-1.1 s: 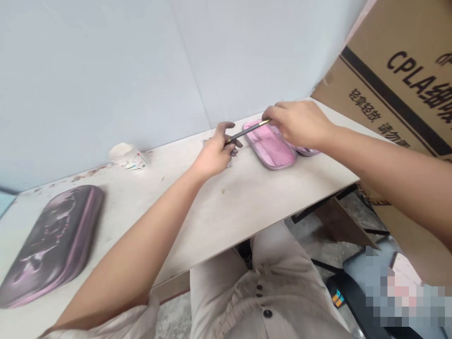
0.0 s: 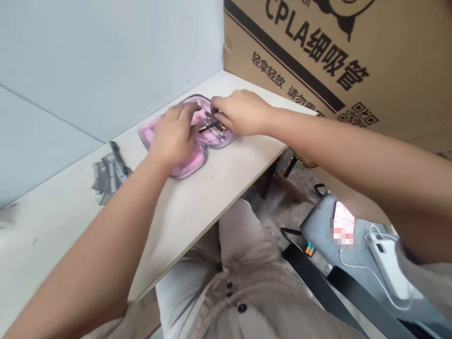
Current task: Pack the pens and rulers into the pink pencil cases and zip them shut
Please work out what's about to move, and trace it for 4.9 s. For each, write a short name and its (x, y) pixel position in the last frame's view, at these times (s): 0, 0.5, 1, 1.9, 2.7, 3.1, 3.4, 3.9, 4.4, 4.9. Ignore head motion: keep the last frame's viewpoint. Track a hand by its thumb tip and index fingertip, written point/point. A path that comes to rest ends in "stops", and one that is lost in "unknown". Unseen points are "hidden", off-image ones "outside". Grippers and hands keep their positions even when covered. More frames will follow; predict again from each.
long black pen: (119, 160) (119, 160) (119, 160) (149, 126) (243, 74) (211, 109) (203, 129) (183, 151) stops
translucent gray set square: hidden hidden hidden hidden hidden hidden hidden hidden (59, 229) (51, 235)
left hand: (197, 130)/(205, 110) (90, 188)/(97, 177) (91, 206)/(102, 193) (134, 109)/(143, 124) (230, 47)/(238, 64) (205, 104)/(205, 107) (134, 129)/(140, 130) (85, 213)/(95, 196) (82, 240)/(86, 217) (35, 214)/(50, 206)
right hand: (216, 115)/(214, 113) (183, 134)/(186, 129) (166, 141)/(190, 143) (157, 137)/(167, 128) (268, 101)/(268, 101) (227, 123)/(234, 125) (198, 126)/(213, 126) (108, 193)/(125, 181) (137, 188)/(143, 181) (16, 200)/(55, 201)

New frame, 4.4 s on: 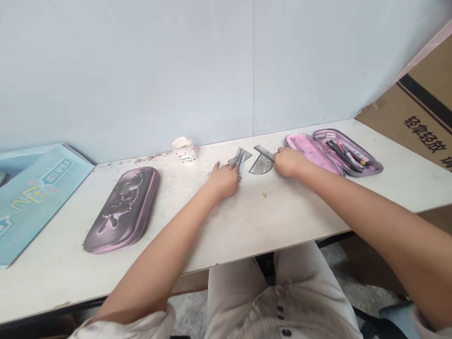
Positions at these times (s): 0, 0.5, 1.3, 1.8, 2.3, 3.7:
translucent gray set square: (232, 165) (223, 166) (235, 135) (302, 147) hidden hidden
translucent gray straight ruler: (265, 153) hidden hidden (264, 150) (273, 158) (310, 145)
left hand: (241, 177)/(240, 166) (232, 150)/(229, 150) (233, 138)/(231, 121) (300, 142)/(292, 130) (264, 150)/(265, 142) unknown
right hand: (277, 164)/(274, 162) (238, 139)/(236, 149) (242, 140)/(241, 140) (308, 145)/(308, 133) (297, 152)/(292, 146) (317, 154)/(311, 144)

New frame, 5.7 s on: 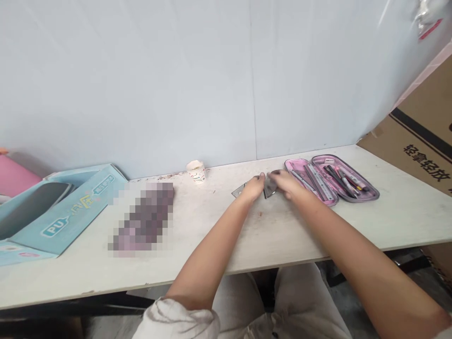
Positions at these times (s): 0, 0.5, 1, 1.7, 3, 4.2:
pink and gray zippered pencil case: (331, 181) (331, 181) (331, 181) (331, 181) (331, 181) (289, 195)
translucent gray protractor: (269, 186) (317, 177) (313, 183) (306, 192) hidden hidden
translucent gray set square: (238, 192) (238, 192) (245, 196) (244, 193) (299, 165) (302, 211)
left hand: (266, 173)/(266, 180) (315, 172)/(318, 173) (260, 176)/(262, 176) (239, 182)/(242, 188) (284, 180)/(287, 173) (301, 230)/(295, 200)
right hand: (267, 172)/(266, 174) (311, 170)/(307, 162) (284, 170)/(280, 170) (240, 179)/(240, 185) (296, 172)/(293, 164) (315, 171)/(309, 168)

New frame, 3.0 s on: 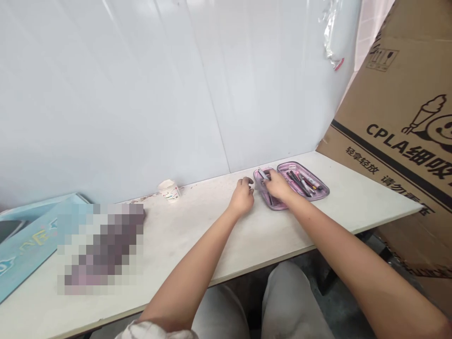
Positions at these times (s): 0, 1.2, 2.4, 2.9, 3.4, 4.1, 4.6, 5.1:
pink and gray zippered pencil case: (291, 185) (260, 205) (234, 187) (234, 191) (243, 197) (240, 204) (222, 210) (235, 193)
translucent gray set square: (264, 176) (267, 218) hidden hidden hidden hidden hidden hidden
left hand: (251, 192)/(254, 184) (266, 238)/(262, 209) (239, 170)/(228, 177) (238, 170)/(229, 181) (266, 190)/(248, 188) (244, 188)/(244, 192) (186, 202)/(199, 207) (231, 146)/(236, 156)
right hand: (262, 182)/(260, 175) (281, 180)/(276, 177) (258, 193)/(259, 185) (257, 194)/(257, 197) (282, 178)/(281, 187) (249, 184)/(252, 186) (226, 192)/(232, 191) (238, 169)/(236, 151)

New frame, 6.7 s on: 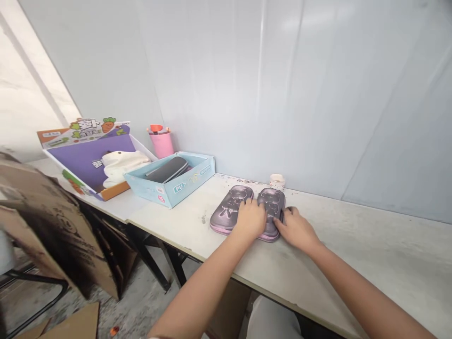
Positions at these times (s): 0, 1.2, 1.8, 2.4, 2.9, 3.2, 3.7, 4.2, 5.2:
pink and gray zippered pencil case: (269, 213) (268, 203) stops
pink and gray zippered pencil case: (230, 208) (325, 235) (414, 199) (362, 210) (428, 241) (414, 246) outside (363, 212) (446, 219)
bunch of pens and rulers: hidden hidden hidden hidden (421, 249) (422, 254) outside (324, 220) (313, 207)
left hand: (267, 211)/(262, 208) (340, 229)/(324, 226) (407, 168)/(377, 182) (342, 195)/(352, 204) (409, 211)/(397, 218) (417, 241)/(382, 214) outside (334, 204)/(329, 194) unknown
right hand: (276, 217)/(280, 213) (370, 222)/(349, 222) outside (434, 240)/(409, 230) outside/(445, 238) outside outside (345, 210)/(340, 197) outside

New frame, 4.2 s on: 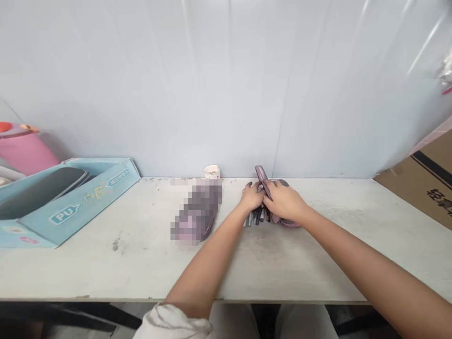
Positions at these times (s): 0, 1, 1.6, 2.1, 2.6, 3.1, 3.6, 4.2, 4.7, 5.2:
pink and gray zippered pencil case: (278, 198) (326, 189) (345, 181) (314, 180) (337, 167) (381, 205) (339, 210) (286, 193) stops
bunch of pens and rulers: (257, 209) (245, 201) stops
pink and white pen: hidden (266, 205) (266, 205) (266, 205) (266, 205) (266, 205) (266, 205) (256, 192) (248, 181) (253, 185)
right hand: (267, 198)/(265, 186) (344, 193)/(334, 174) (375, 176)/(357, 173) (326, 202)/(320, 211) (365, 199)/(371, 211) (407, 175)/(424, 186) (344, 201)/(344, 196) (265, 214)/(269, 210) (263, 225)/(264, 229) (265, 218)/(270, 222)

